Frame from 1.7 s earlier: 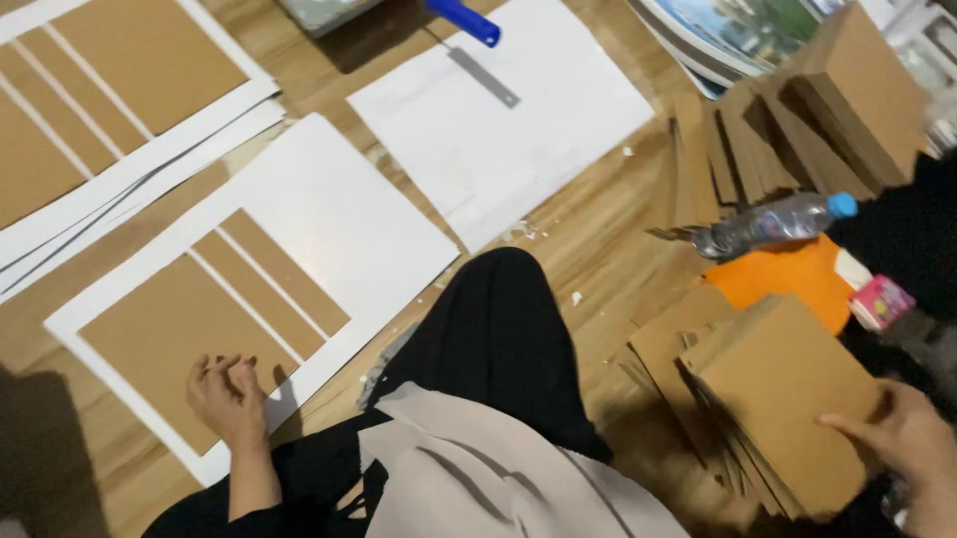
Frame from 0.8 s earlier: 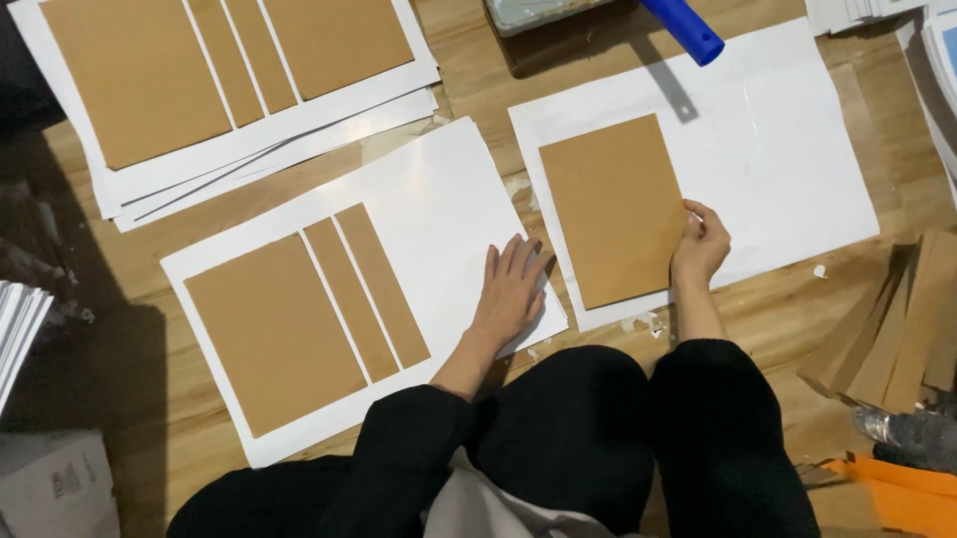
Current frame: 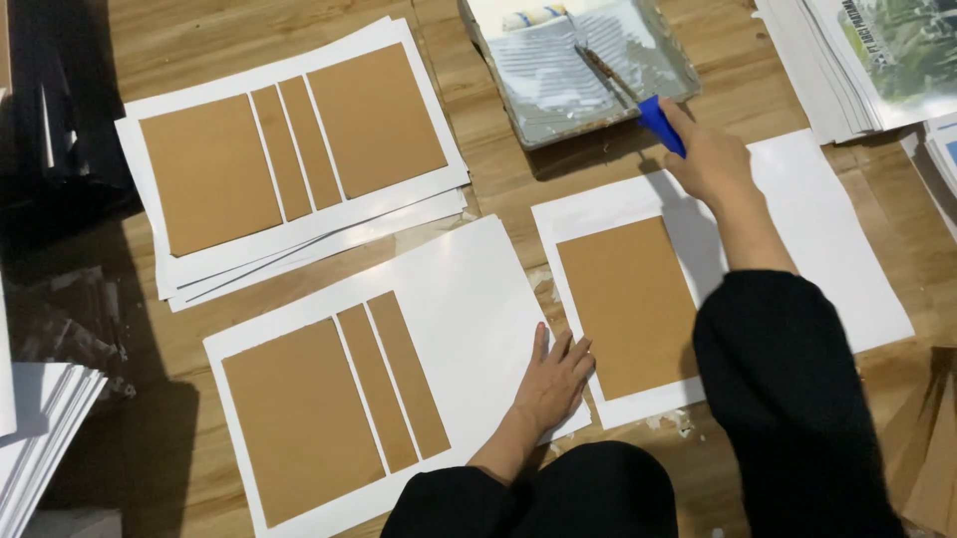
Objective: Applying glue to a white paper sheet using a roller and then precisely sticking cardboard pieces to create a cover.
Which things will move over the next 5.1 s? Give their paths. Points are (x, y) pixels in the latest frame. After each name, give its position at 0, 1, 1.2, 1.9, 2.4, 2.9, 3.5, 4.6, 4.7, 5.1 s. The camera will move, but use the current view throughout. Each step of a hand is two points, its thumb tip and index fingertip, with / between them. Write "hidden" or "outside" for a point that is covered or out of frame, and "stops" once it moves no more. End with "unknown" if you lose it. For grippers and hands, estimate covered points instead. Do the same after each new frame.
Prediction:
glue roller with blue handle: (610, 75) (747, 229) (774, 363) (678, 376) (729, 461) (751, 522) (748, 368) (747, 340) (769, 381) (833, 525)
left hand: (582, 379)/(587, 356) (578, 391)/(587, 362) (582, 416)/(598, 394) (582, 421)/(585, 407) (586, 444)/(586, 426) (590, 442)/(587, 425) (598, 431)/(597, 408) stops
right hand: (681, 161)/(668, 100) (820, 409)/(823, 312) outside/(875, 490) (758, 537)/(730, 464) outside outside (842, 534)/(816, 464) (836, 493)/(810, 426) outside/(842, 480) outside

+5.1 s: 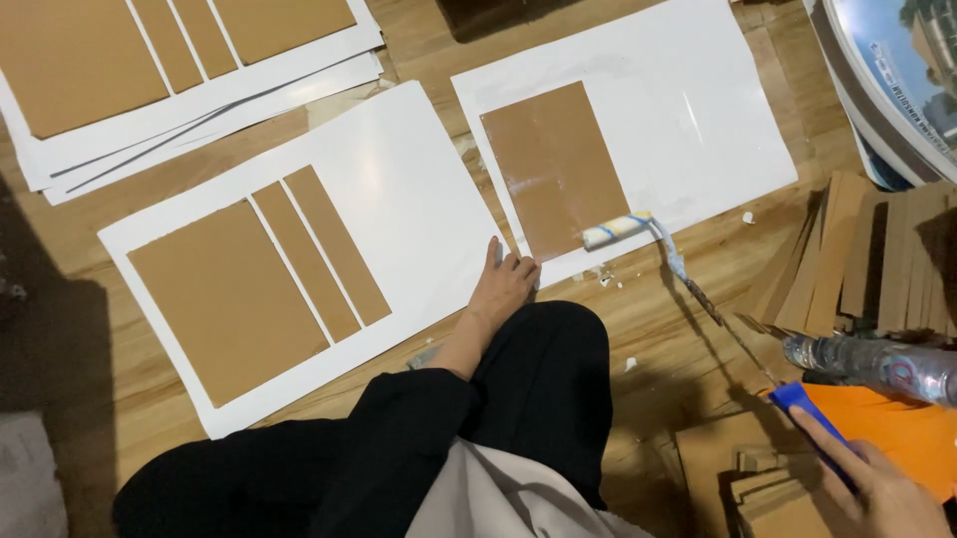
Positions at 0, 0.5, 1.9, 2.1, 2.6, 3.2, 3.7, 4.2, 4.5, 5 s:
brown cardboard panel: (556, 169) (556, 169) (556, 169) (556, 169) (540, 176) (564, 161) (524, 132) (432, 209) (421, 207) (417, 211)
glue roller with blue handle: (725, 326) (658, 254) (586, 116) outside outside outside outside hidden hidden hidden
left hand: (530, 285)/(534, 261) (527, 287)/(531, 266) (514, 293)/(517, 277) (512, 267)/(512, 252) (505, 233)/(500, 228) (536, 218)/(534, 211) (420, 249)/(424, 235) (306, 287)/(280, 260) (362, 282)/(328, 234) (376, 285)/(340, 223)
right hand: (817, 475)/(800, 410) (734, 371)/(713, 316) (634, 244)/(648, 189) (625, 107)/(641, 55) (607, 174)/(611, 183) (518, 176)/(546, 172) (569, 110)/(584, 111) (475, 187)/(475, 187) (461, 183)/(462, 185) (458, 185)/(460, 186)

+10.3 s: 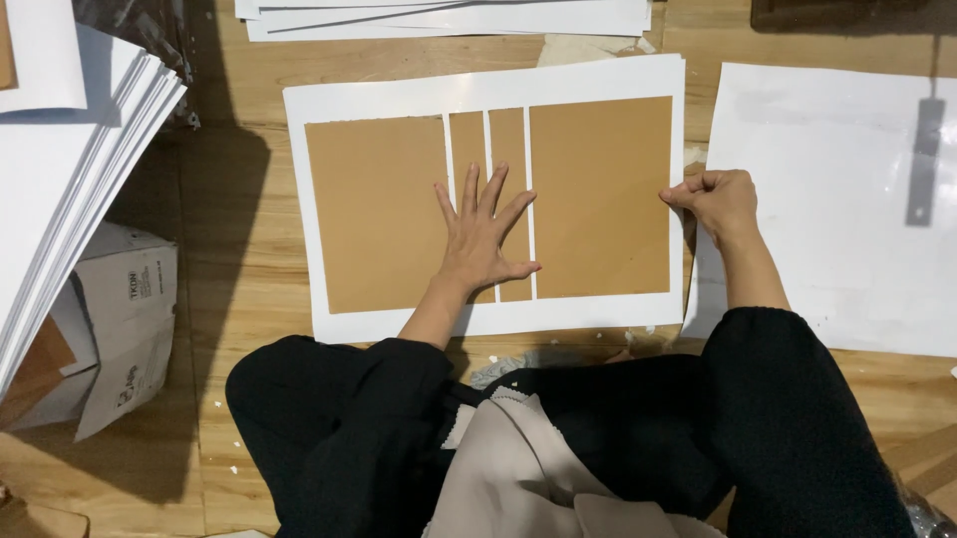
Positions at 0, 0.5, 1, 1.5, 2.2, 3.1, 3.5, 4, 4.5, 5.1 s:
left hand: (538, 266)/(533, 196) (537, 267)/(533, 197) (539, 266)/(532, 197) (538, 265)/(531, 194) (533, 258)/(511, 182) (418, 174)/(411, 134) (415, 171)/(411, 126) (478, 341)/(462, 265) (432, 251)/(426, 215) (418, 175)/(413, 132)
right hand: (666, 198)/(678, 194) (664, 199)/(676, 195) (666, 199)/(676, 195) (661, 199)/(674, 193) (655, 187)/(668, 172) (566, 167)/(588, 120) (568, 165)/(592, 116) (509, 329)/(512, 328) (612, 231)/(622, 201) (572, 172)/(591, 148)

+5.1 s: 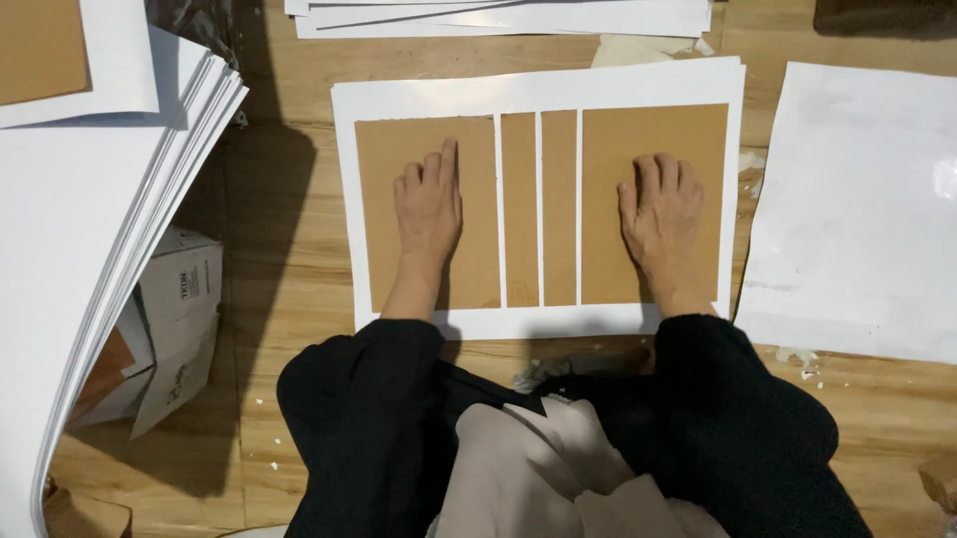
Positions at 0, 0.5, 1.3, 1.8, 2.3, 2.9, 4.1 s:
left hand: (453, 182)/(452, 139) (445, 155)/(449, 115) (585, 303)/(576, 250) stops
right hand: (615, 183)/(635, 158) (644, 144)/(641, 110) (702, 301)/(715, 239) stops

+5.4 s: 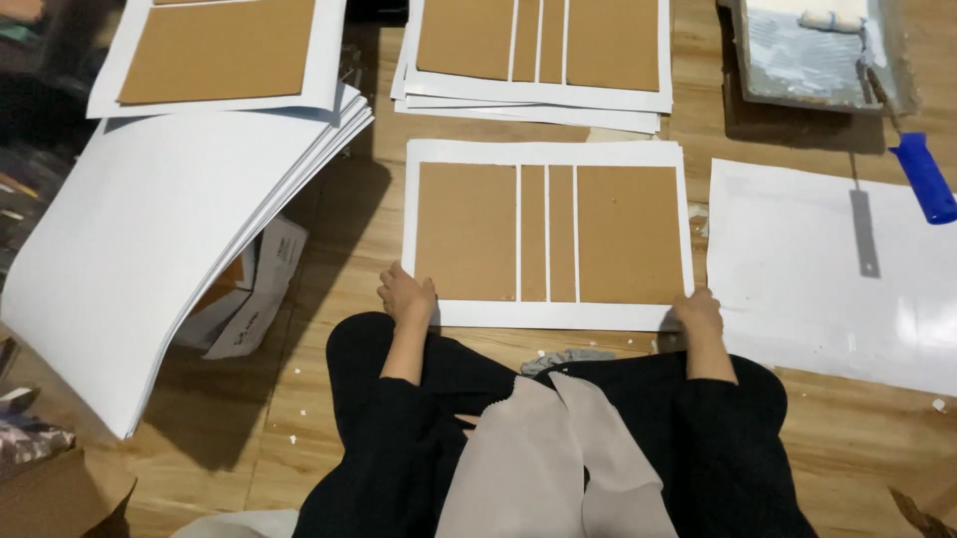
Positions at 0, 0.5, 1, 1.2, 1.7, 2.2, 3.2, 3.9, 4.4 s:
brown cardboard panel: (630, 235) (637, 240) (638, 237) (648, 223) (711, 129) (623, 3) stops
white cover sheet with glued cardboard pieces: (547, 233) (551, 235) (552, 234) (556, 225) (583, 160) outside stops
left hand: (427, 282)/(397, 266) (407, 275)/(399, 268) (409, 269)/(403, 274) (407, 258)/(403, 262) (386, 90)/(388, 94) (401, 24)/(393, 10) (466, 252)/(446, 218) (432, 285)/(405, 255) (443, 287)/(417, 255)
right hand: (681, 299)/(700, 297) (706, 310)/(718, 313) (708, 306)/(720, 306) (723, 292)/(727, 292) (857, 148)/(858, 147) (729, 69)/(733, 68) (610, 258)/(641, 239) outside outside

